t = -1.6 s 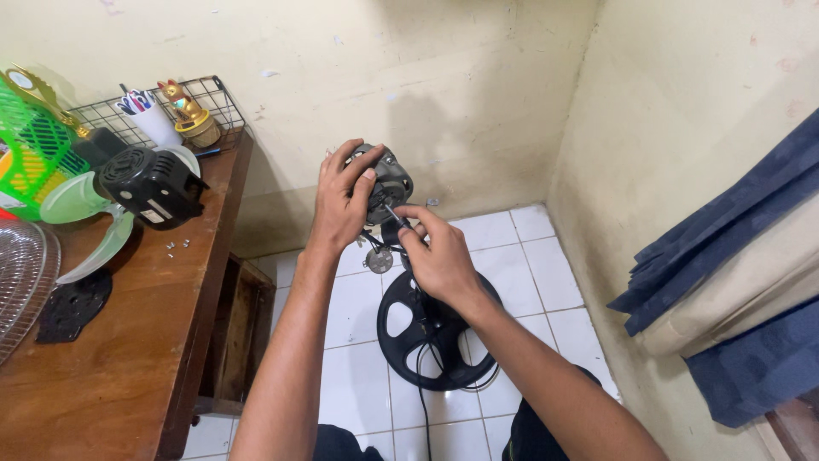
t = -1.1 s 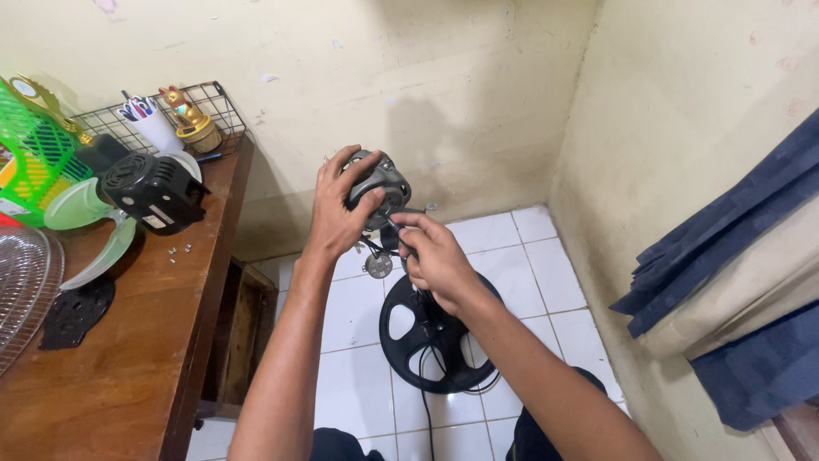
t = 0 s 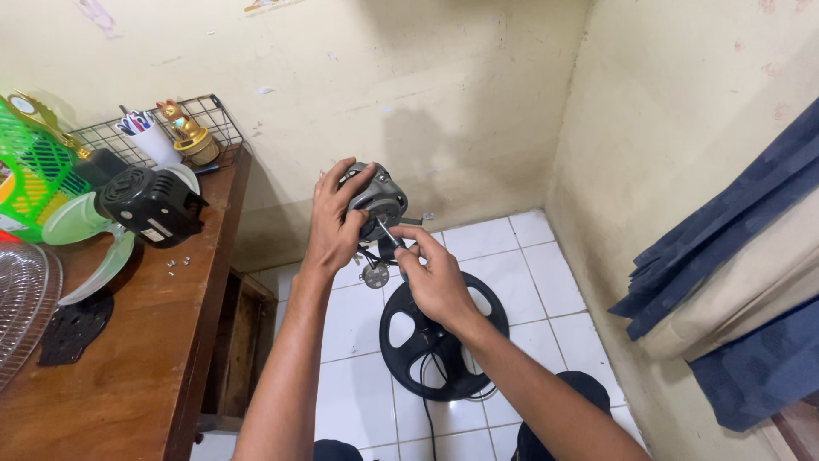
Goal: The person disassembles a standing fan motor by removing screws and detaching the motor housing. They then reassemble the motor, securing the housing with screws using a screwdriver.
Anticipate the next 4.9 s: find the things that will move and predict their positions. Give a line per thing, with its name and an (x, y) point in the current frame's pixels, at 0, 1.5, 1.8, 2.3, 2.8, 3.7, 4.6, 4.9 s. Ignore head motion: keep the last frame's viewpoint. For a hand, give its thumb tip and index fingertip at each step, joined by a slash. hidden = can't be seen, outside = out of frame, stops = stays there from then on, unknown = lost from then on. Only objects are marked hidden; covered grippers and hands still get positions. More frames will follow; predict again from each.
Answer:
grey metal fan motor: (374, 199) (374, 200) (372, 203) (378, 211) (377, 212) (380, 210) stops
black-handled screwdriver: (399, 247) (385, 253) (393, 254) (405, 255) (397, 265) (401, 264) stops
left hand: (360, 216)/(371, 166) (359, 217)/(369, 171) (358, 218)/(367, 172) (367, 172)/(366, 160) (374, 177)/(379, 174) stops
right hand: (399, 253)/(392, 234) (388, 258)/(381, 242) (394, 253)/(386, 237) (404, 250)/(402, 242) (392, 269)/(393, 251) (389, 263)/(405, 256) (391, 272)/(404, 255) (391, 258)/(410, 255)

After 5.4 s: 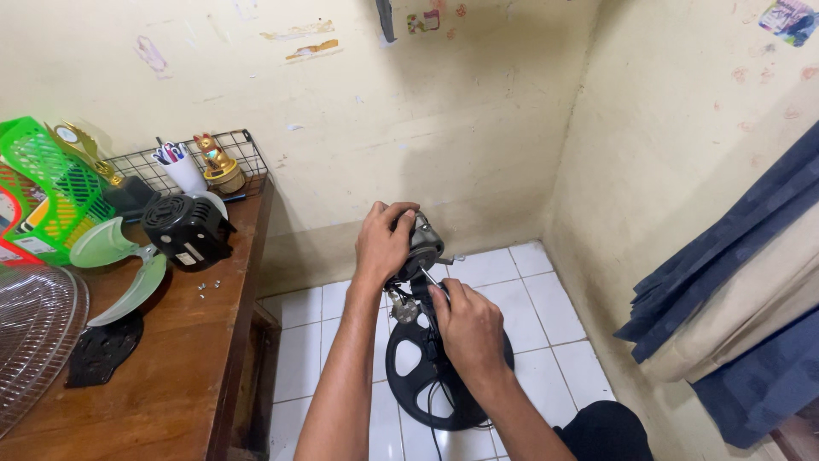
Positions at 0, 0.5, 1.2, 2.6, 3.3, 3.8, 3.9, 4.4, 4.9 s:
left hand: (410, 213)/(416, 208) (409, 214)/(415, 209) (410, 213)/(416, 210) (406, 216)/(413, 210) (421, 233)/(410, 212) (421, 236)/(410, 209) (421, 237)/(411, 210) (416, 239)/(408, 210) (414, 243)/(407, 213)

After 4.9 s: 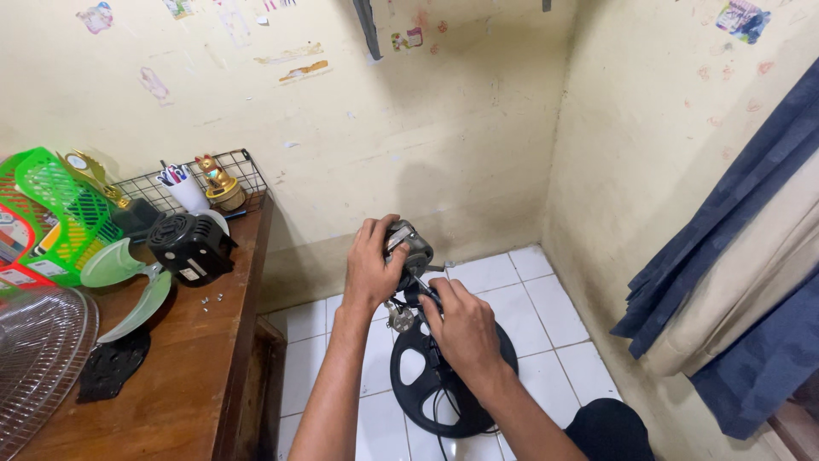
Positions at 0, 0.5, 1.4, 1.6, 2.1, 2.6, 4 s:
left hand: (404, 247)/(396, 219) (405, 250)/(397, 219) (404, 229)/(396, 219) (400, 229)/(397, 220) stops

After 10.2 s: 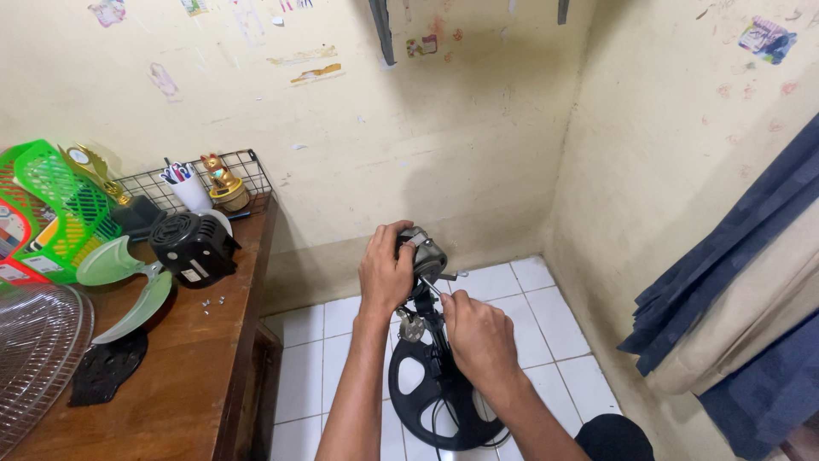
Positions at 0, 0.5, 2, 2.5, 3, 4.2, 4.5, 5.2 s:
left hand: (409, 244)/(409, 226) (408, 244)/(408, 227) (416, 244)/(408, 229) (425, 247)/(412, 227) stops
right hand: (442, 297)/(455, 314) (439, 309)/(451, 301) (436, 311)/(451, 304) (441, 307)/(455, 310) (436, 313)/(450, 308) (443, 305)/(457, 308) (442, 313)/(453, 305) (444, 318)/(445, 297)

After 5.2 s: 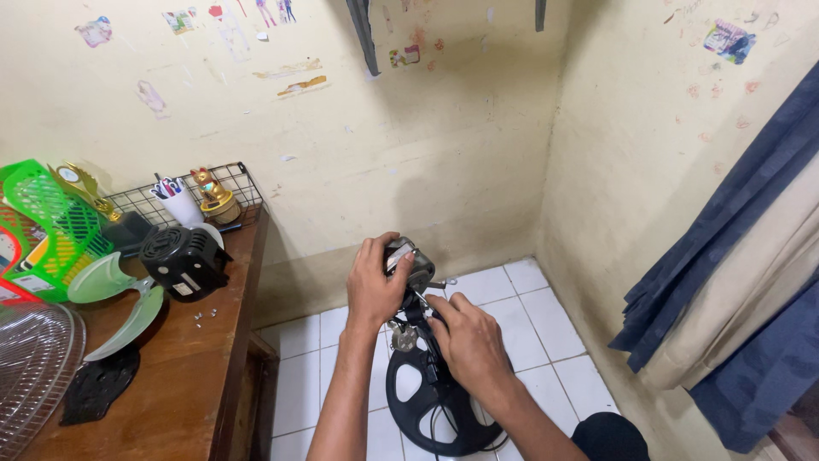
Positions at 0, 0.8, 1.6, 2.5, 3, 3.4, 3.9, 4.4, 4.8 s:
right hand: (430, 319)/(431, 299) (422, 315)/(416, 291) (427, 310)/(418, 277) (426, 311)/(418, 281) (425, 309)/(431, 313) (424, 309)/(432, 310) (426, 316)/(422, 296) (429, 322)/(432, 299) (429, 314)/(433, 302)

